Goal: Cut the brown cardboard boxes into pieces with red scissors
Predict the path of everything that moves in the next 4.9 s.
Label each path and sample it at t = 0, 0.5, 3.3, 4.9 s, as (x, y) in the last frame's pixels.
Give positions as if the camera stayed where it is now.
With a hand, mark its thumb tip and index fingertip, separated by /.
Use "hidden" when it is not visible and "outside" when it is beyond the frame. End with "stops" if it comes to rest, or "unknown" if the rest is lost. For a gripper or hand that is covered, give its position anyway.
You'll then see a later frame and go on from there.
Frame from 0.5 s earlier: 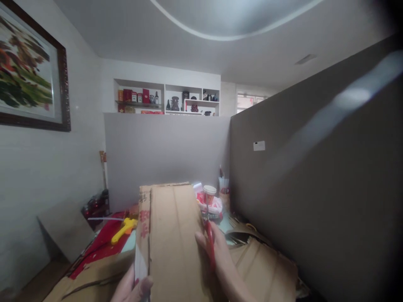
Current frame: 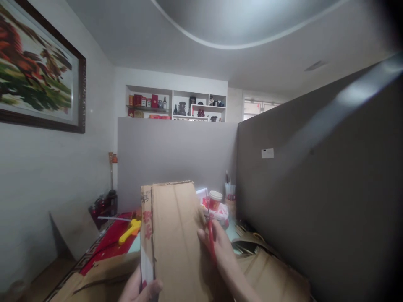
red-handled scissors: (211, 232) (203, 221) (234, 267) (241, 281)
large folded cardboard box with red print: (175, 243) (170, 247) (175, 268) (166, 269)
right hand: (199, 229)/(206, 234) (196, 228)/(200, 226) (215, 260)/(218, 241) (225, 263)/(219, 241)

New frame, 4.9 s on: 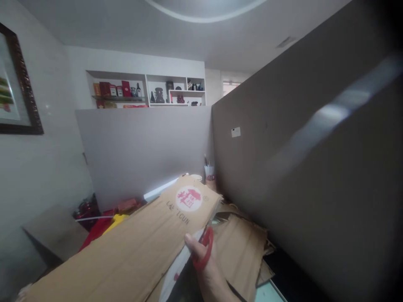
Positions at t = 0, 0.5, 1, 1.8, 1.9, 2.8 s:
red-handled scissors: (205, 245) (204, 245) (200, 248) (193, 255) (193, 254) (184, 273)
large folded cardboard box with red print: (135, 252) (140, 261) (143, 274) (85, 281) (86, 284) (112, 260)
right hand: (190, 234)/(190, 217) (189, 237)/(188, 220) (181, 244)/(180, 227) (178, 260)/(190, 257) (179, 262)/(190, 260) (168, 285)/(181, 286)

